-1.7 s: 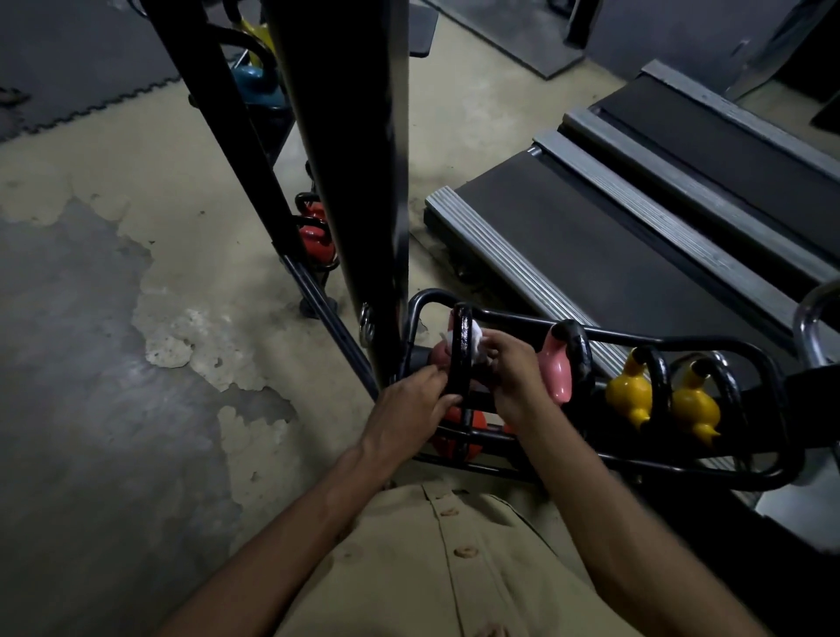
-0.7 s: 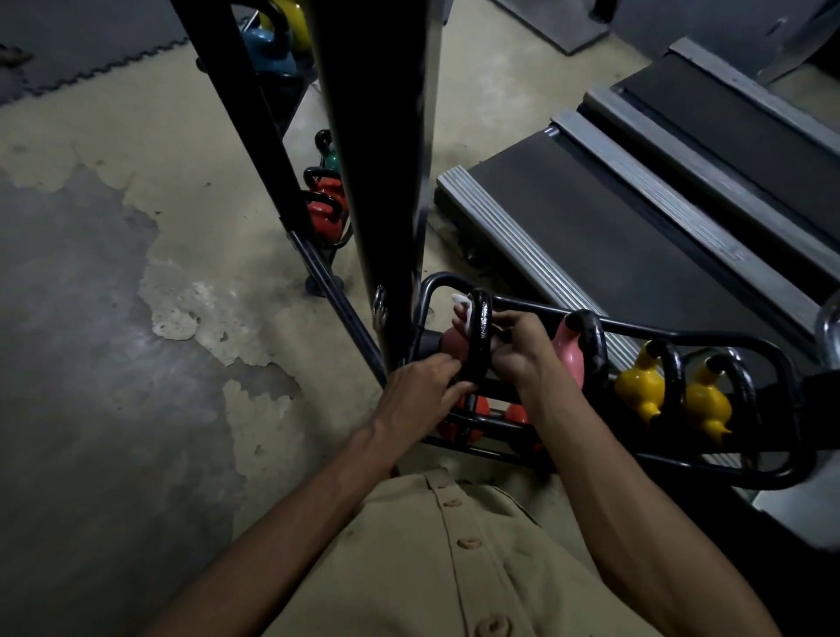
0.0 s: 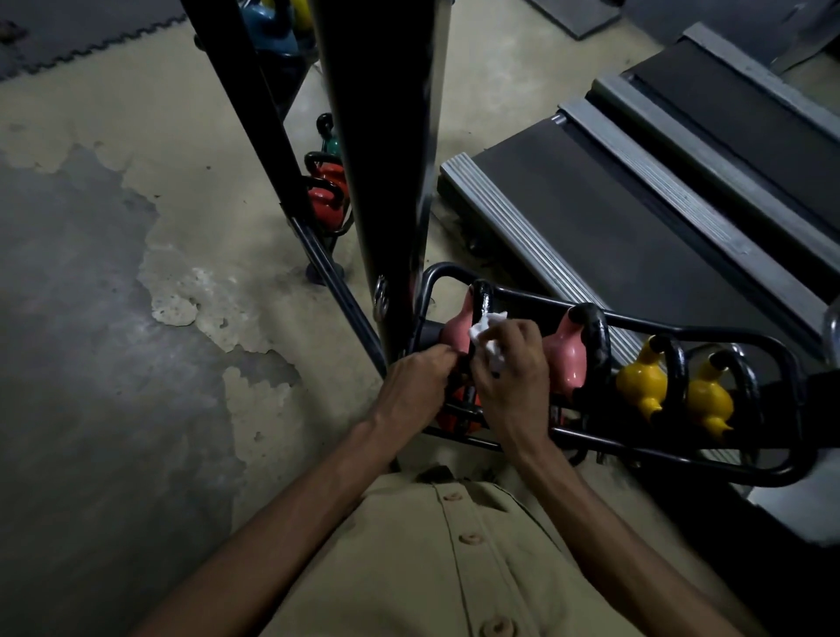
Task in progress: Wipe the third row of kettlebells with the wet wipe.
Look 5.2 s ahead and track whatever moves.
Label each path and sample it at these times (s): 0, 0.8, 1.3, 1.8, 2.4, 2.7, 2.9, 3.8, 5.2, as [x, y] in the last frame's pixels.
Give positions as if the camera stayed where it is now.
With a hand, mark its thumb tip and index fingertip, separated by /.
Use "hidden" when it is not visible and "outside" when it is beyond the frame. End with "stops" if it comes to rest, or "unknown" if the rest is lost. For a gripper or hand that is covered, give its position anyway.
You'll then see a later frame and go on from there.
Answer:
white wet wipe: [487, 331] [471, 317] [465, 310] [492, 328] [496, 337] [468, 349] [490, 363] [469, 362] hidden
left hand: [452, 370]/[460, 359] [452, 368]/[461, 357] [455, 374]/[456, 364] [449, 373]/[476, 284] [475, 321]/[486, 305] [486, 318]/[491, 301] [478, 338]/[485, 305] [484, 343]/[488, 302] [483, 303]/[492, 298]
right hand: [482, 350]/[486, 338] [466, 357]/[471, 334] [493, 320]/[472, 319] [485, 331]/[485, 324] [502, 337]/[494, 329] [466, 374]/[467, 355] [488, 373]/[491, 370] [470, 385]/[469, 367] [461, 374]/[455, 348]

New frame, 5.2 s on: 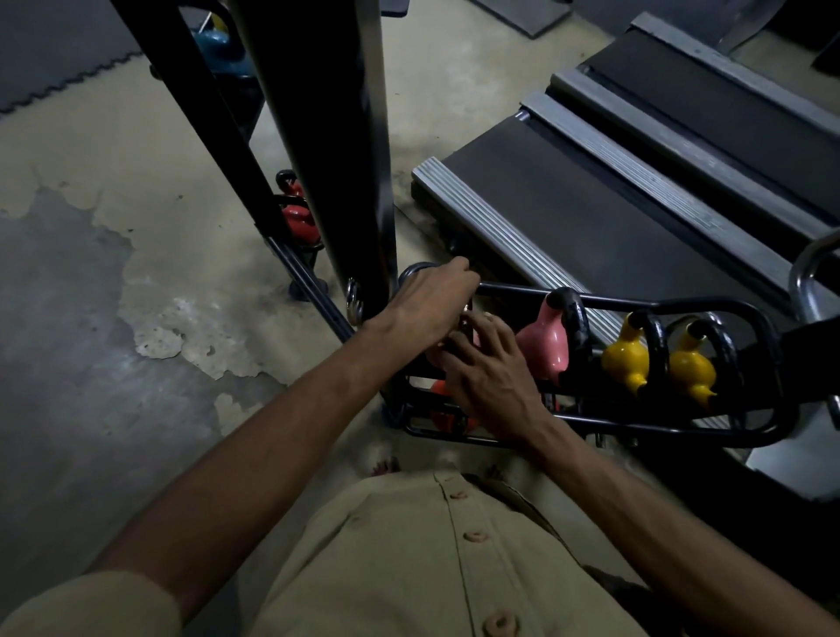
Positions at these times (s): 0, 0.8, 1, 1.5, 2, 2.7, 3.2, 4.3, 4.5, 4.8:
white wet wipe: hidden [475, 343] [472, 312] [469, 275] [465, 299] [459, 335] [464, 366] hidden hidden [458, 335]
left hand: [460, 298]/[468, 291] [464, 312]/[469, 290] [464, 314]/[467, 292] [452, 379]/[452, 362] [443, 371]/[456, 350] [443, 370]/[459, 357] [438, 375]/[453, 348] [455, 370]/[456, 357] [446, 371]/[451, 363] [436, 369]/[454, 356]
right hand: [447, 370]/[439, 345] [476, 344]/[468, 336] [475, 325]/[463, 307] [473, 280]/[465, 277] [445, 282]/[443, 284] [461, 379]/[454, 366] [472, 391]/[457, 383] [448, 269]/[458, 282] [439, 296]/[450, 294] [454, 366]/[454, 357]

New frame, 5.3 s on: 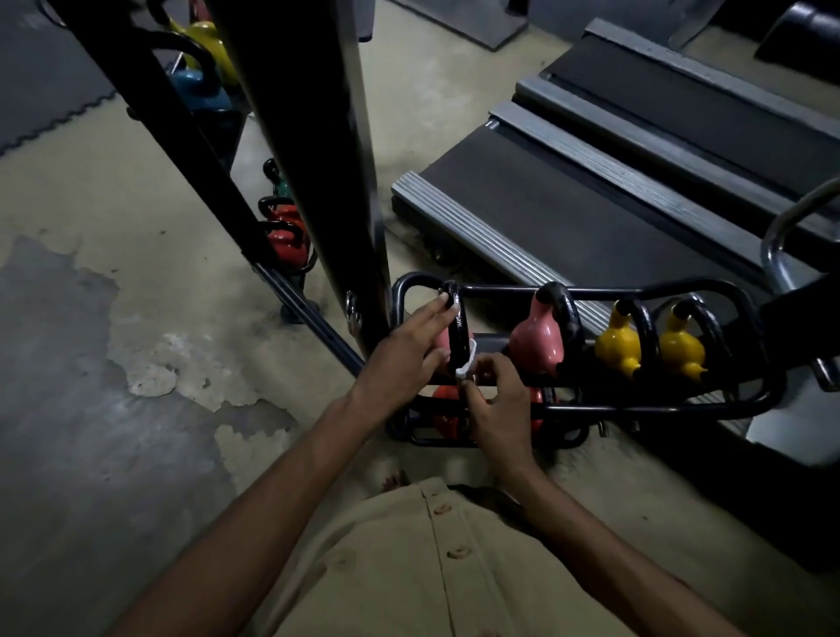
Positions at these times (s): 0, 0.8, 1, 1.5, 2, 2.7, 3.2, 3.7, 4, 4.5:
white wet wipe: [467, 363] [458, 369] [475, 347] [461, 287] [449, 294] [553, 289] [535, 298] [546, 288] [553, 281] [564, 285]
left hand: [443, 352]/[454, 301] [451, 342]/[464, 311] [457, 355]/[465, 308] [458, 365]/[466, 314] [448, 366]/[440, 295] [531, 369]/[522, 302] [553, 374]/[566, 318] [554, 368]/[567, 315] [568, 378]/[573, 313] [571, 380]/[552, 326]
right hand: [467, 382]/[468, 371] [461, 372]/[461, 369] [480, 339]/[472, 339] [460, 290]/[458, 291] [445, 302]/[449, 300] [558, 293]/[559, 290] [533, 289]/[536, 290] [536, 289]/[539, 288] [560, 270]/[574, 284] [567, 291]/[571, 291]

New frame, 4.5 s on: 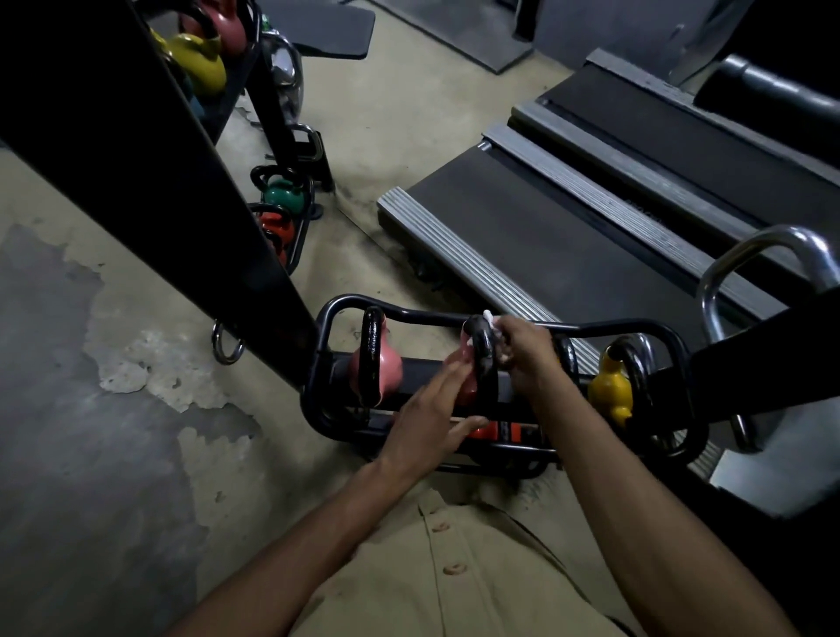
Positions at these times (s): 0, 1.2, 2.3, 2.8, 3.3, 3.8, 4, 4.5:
white wet wipe: [490, 319] hidden hidden [498, 342] [469, 347] [463, 336] [493, 322] [498, 344]
left hand: [483, 418]/[471, 360] [484, 415]/[480, 387] [480, 416]/[480, 388] [478, 415]/[477, 390] [478, 416]/[467, 401] [477, 413]/[469, 399] stops
right hand: [493, 325]/[494, 326] [461, 310]/[473, 313] [460, 328]/[460, 324] [496, 341]/[499, 354] [494, 348]/[475, 344] [492, 343]/[482, 345] [492, 319]/[493, 327] [502, 345]/[496, 348]

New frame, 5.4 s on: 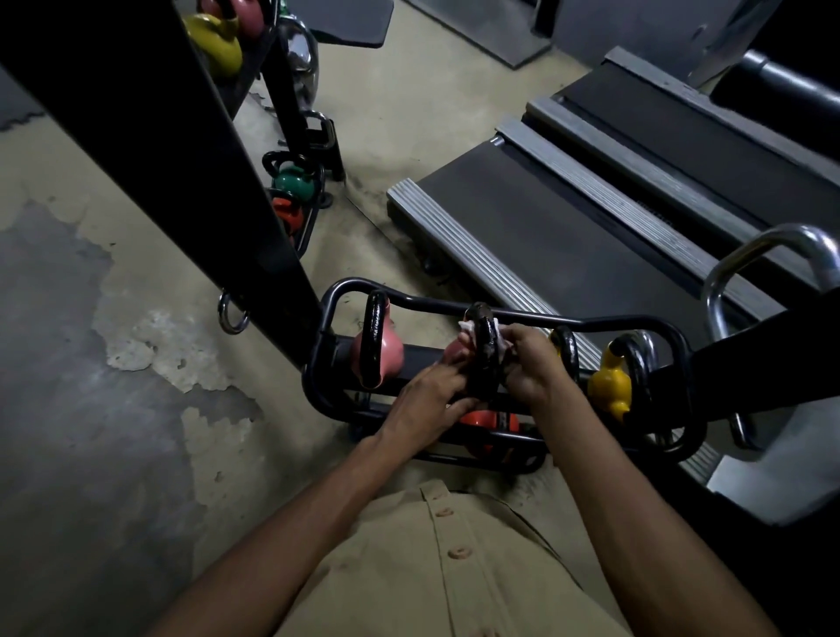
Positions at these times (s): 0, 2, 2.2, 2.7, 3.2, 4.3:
white wet wipe: [470, 331] [480, 361] [497, 372] [492, 336] [503, 380] [503, 375]
left hand: [472, 402]/[466, 388] [464, 401]/[483, 383] [458, 400]/[477, 371] [460, 400]/[477, 371] [462, 399]/[477, 374] [457, 398]/[473, 378]
right hand: [494, 336]/[471, 330] [479, 387]/[482, 372] [488, 382]/[491, 374] [490, 337]/[496, 339] [506, 378]/[501, 372] [502, 387]/[499, 368]

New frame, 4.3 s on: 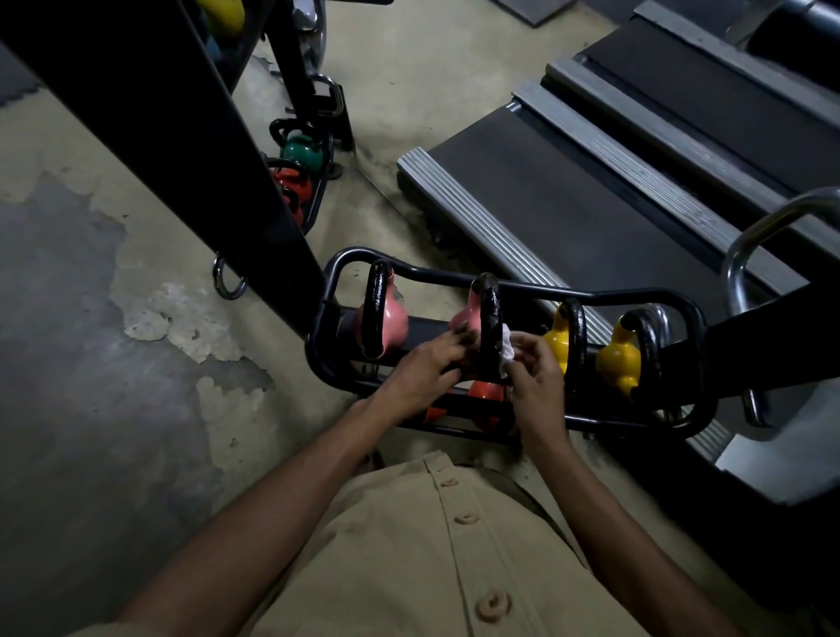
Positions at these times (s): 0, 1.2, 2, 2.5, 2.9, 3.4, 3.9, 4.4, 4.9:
white wet wipe: [507, 347] [502, 366] [511, 348] [490, 351] [469, 333] [474, 381] [487, 343] [471, 339] [489, 356]
right hand: [506, 359]/[503, 340] [497, 382]/[500, 368] [506, 364]/[504, 359] [491, 373]/[496, 350] [479, 354]/[484, 330] [493, 387]/[488, 378] [510, 346]/[492, 346] [501, 343]/[476, 331] [496, 376]/[498, 363]

